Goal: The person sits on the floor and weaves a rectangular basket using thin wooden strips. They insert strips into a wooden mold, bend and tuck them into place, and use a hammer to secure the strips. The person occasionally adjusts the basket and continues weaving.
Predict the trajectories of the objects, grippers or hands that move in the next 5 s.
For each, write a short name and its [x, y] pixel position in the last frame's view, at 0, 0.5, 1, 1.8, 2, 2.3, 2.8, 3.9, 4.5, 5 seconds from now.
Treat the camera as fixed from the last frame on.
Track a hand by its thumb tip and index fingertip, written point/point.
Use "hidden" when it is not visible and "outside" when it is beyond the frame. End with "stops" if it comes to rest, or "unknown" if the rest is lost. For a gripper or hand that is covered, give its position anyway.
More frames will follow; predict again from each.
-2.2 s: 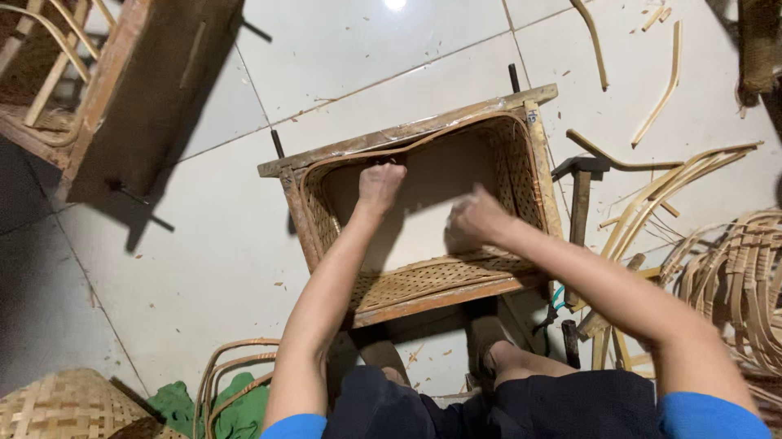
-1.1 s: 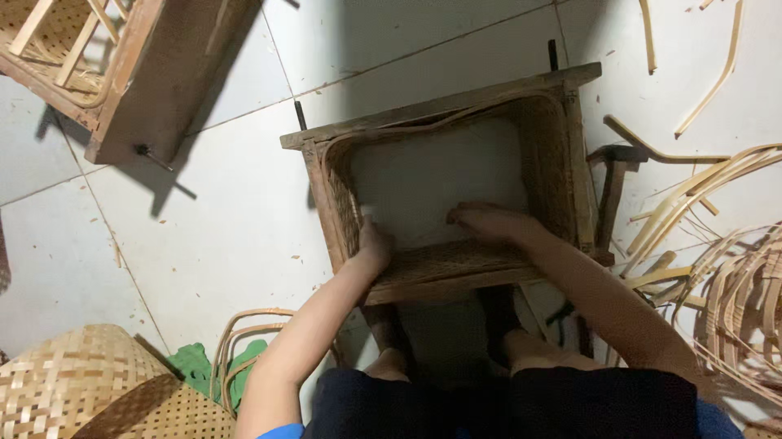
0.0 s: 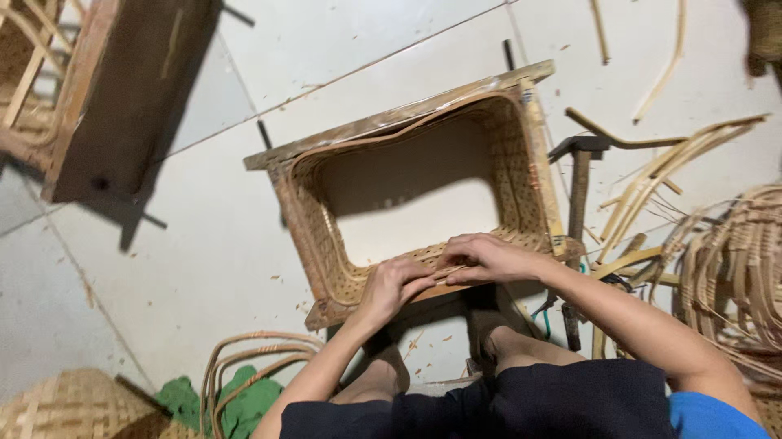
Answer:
wooden mold with woven basket: [415, 201] [411, 193] [410, 197] [402, 191] [403, 186] [402, 192] [417, 218] [420, 253] [405, 207] [405, 207]
long looped rim strip: hidden hidden hidden hidden hidden hidden hidden outside [471, 57] [436, 50]
left hand: [430, 283]/[428, 273] [428, 279]/[426, 269] [422, 279]/[426, 267] [383, 147]/[386, 133] [371, 119]/[383, 119] [364, 117]/[372, 104] [359, 143]/[356, 120] [425, 277]/[434, 260] [351, 265]/[342, 244] [365, 284]/[359, 276]
right hand: [448, 285]/[441, 268] [448, 281]/[436, 265] [450, 273]/[441, 264] [422, 148]/[408, 112] [398, 128]/[383, 79] [397, 100]/[387, 67] [434, 147]/[440, 99] [668, 321]/[664, 308] [466, 276]/[410, 257] [439, 268]/[394, 262]

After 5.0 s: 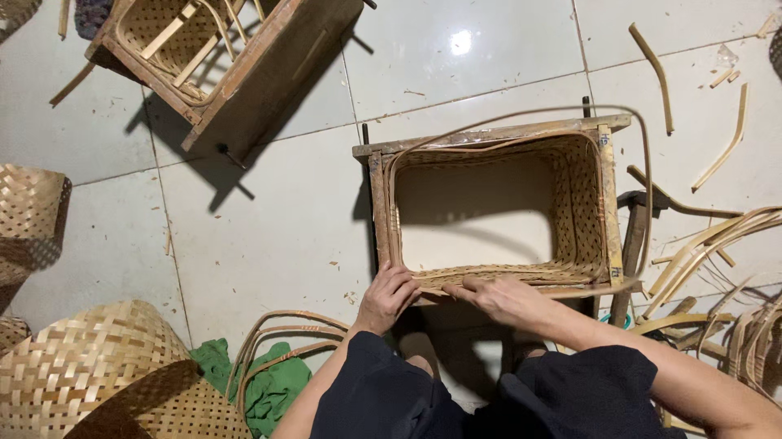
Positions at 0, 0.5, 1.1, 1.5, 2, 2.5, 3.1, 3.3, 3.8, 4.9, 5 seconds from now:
long looped rim strip: [519, 112] [504, 115] [503, 121] [501, 121] [493, 119] [495, 119] [498, 123] [489, 97] [492, 115] [479, 132] [480, 133]
left hand: [419, 291]/[416, 283] [422, 318]/[413, 285] [425, 317]/[412, 287] [426, 320]/[413, 285] [423, 319]/[412, 286] [424, 317]/[411, 292] [425, 319]/[410, 296] [426, 323]/[411, 299] [424, 325]/[409, 301] stops
right hand: [487, 291]/[448, 278] [464, 291]/[449, 284] [464, 297]/[449, 288] [463, 293]/[447, 283] [464, 294]/[449, 285] [461, 296]/[445, 286] [609, 159]/[629, 151] [605, 147]/[604, 150] [622, 168]/[608, 166] [590, 306]/[576, 280] [590, 305]/[575, 279]

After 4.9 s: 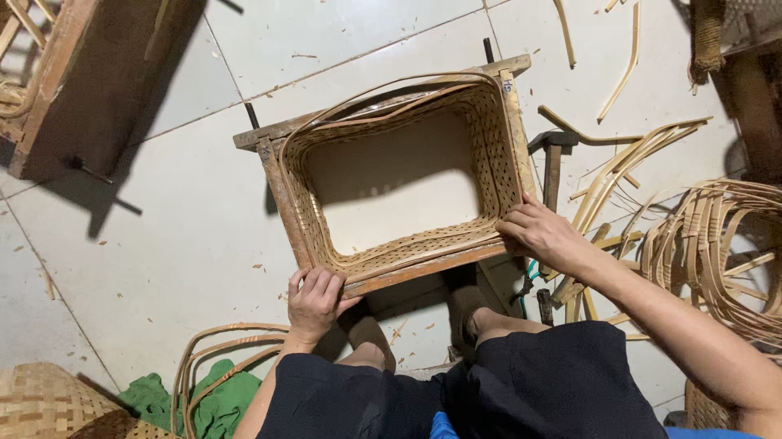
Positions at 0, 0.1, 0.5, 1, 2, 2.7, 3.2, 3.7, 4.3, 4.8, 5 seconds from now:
long looped rim strip: [381, 85] [384, 87] [382, 87] [379, 85] [385, 140] [381, 133] [389, 135] stops
left hand: [361, 298]/[340, 278] [362, 298]/[340, 278] [364, 290]/[339, 272] [365, 282]/[339, 267] [300, 193]/[275, 193] [362, 161]/[357, 125] [389, 134]/[404, 126] [404, 131]/[410, 128] [398, 133]/[403, 134] [418, 135]/[395, 86] [425, 133]/[390, 90]
right hand: [514, 243]/[499, 221] [514, 242]/[498, 221] [516, 236]/[500, 218] [423, 104]/[393, 84] [393, 143]/[392, 139] [389, 138]/[383, 130] [506, 165]/[525, 155] [519, 156]/[515, 151] [515, 153]/[514, 152] [394, 265]/[402, 253] [389, 275]/[402, 261]

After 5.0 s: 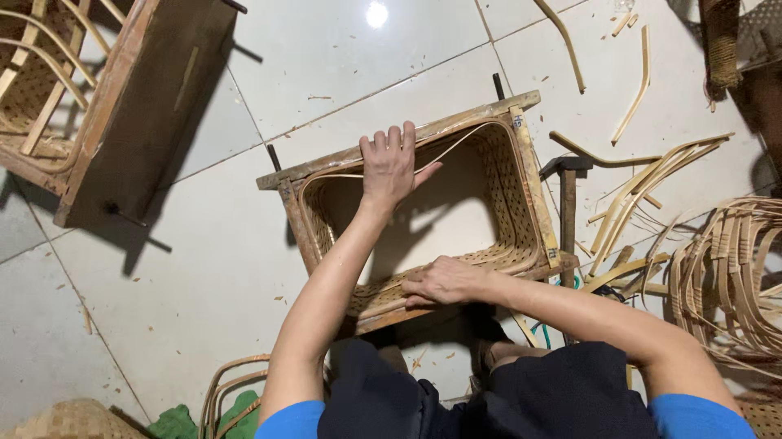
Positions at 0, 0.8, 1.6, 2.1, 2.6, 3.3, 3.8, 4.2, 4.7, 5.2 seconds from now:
wooden mold with woven basket: [413, 217] [413, 217] [413, 217] [413, 217] [413, 217] [413, 217] [374, 191] [392, 234] [384, 287] [375, 261]
long looped rim strip: [403, 173] [420, 157] [408, 166] [406, 154] [432, 168] [417, 181] stops
short bent bamboo strip: hidden hidden hidden hidden hidden [641, 202] [650, 203] [775, 218] [387, 219] [371, 161]
left hand: [440, 162]/[403, 123] [407, 166]/[425, 140] [430, 160]/[401, 124] [437, 153]/[403, 129] [439, 230]/[424, 179] [346, 267]/[391, 249] [429, 266]/[431, 228] [426, 298]/[429, 286] [498, 268]/[488, 235] [481, 252]/[477, 245]
right hand: [409, 304]/[422, 289] [482, 148]/[477, 126] [420, 268]/[420, 262] [407, 296]/[426, 286] [478, 250]/[470, 238] [583, 250]/[597, 246] [616, 248]/[631, 241] outside [378, 161]/[379, 149] [360, 161]/[373, 153]

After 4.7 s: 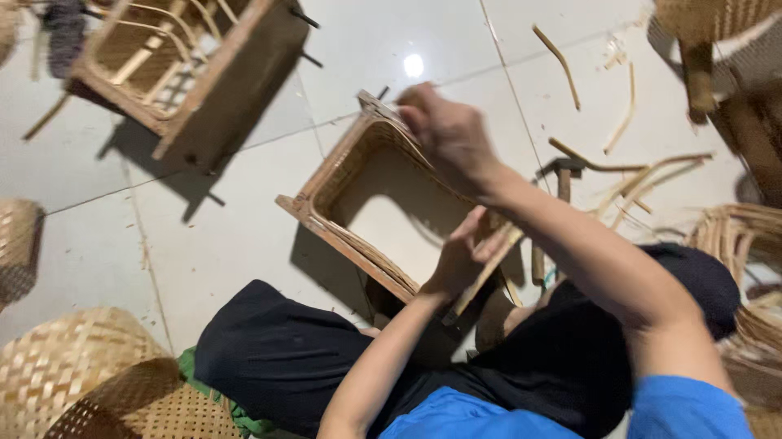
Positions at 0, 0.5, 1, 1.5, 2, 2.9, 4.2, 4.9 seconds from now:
wooden mold with woven basket: [401, 210] [394, 208] [396, 209] [395, 210] [408, 214] [398, 226] [407, 210] [407, 210]
short bent bamboo strip: [409, 107] [400, 114] [407, 105] [397, 114] [359, 148] [423, 177] stops
short bent bamboo strip: [623, 189] [623, 189] [623, 189] [623, 189] [623, 189] [637, 196] [455, 98] [413, 204]
left hand: [497, 235]/[491, 210] [485, 230]/[482, 228] [486, 223]/[484, 222] [486, 230]/[482, 234] [470, 218]/[470, 212] [462, 275]/[460, 268] [466, 233]/[458, 201] [460, 246]/[457, 250]
right hand: [405, 111]/[407, 109] [392, 124]/[401, 124] [399, 111]/[409, 116] [392, 128]/[404, 125] [365, 149]/[368, 152] [616, 182]/[619, 171] [449, 86]/[447, 89] [354, 160]/[371, 157]

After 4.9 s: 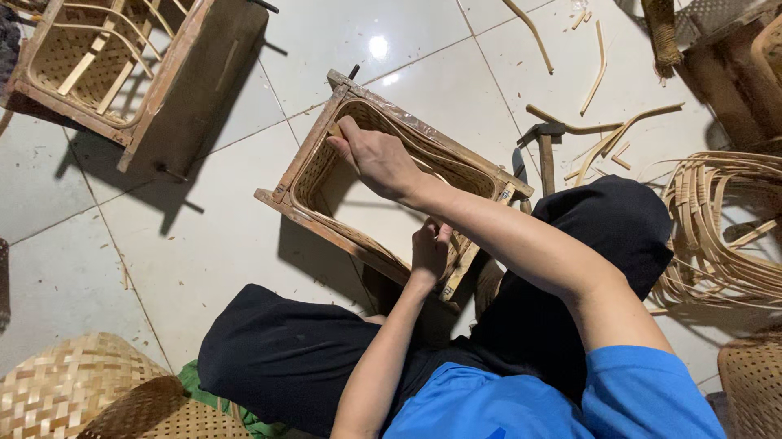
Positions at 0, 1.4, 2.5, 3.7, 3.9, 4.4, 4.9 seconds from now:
wooden mold with woven basket: [391, 193] [391, 193] [393, 172] [394, 166] [399, 176] [399, 179] [401, 172]
short bent bamboo strip: [397, 183] [323, 156] [402, 157] stops
left hand: [448, 220]/[445, 225] [425, 204]/[412, 189] [389, 207]/[382, 180] [401, 245]/[395, 210] [419, 241]/[411, 224] [423, 230]/[419, 228] [410, 184]/[410, 173]
right hand: [333, 142]/[349, 138] [335, 163]/[330, 155] [419, 258]/[401, 238] [483, 207]/[488, 209] [492, 221]/[488, 219] [493, 220]/[489, 220] [475, 170]/[471, 159]

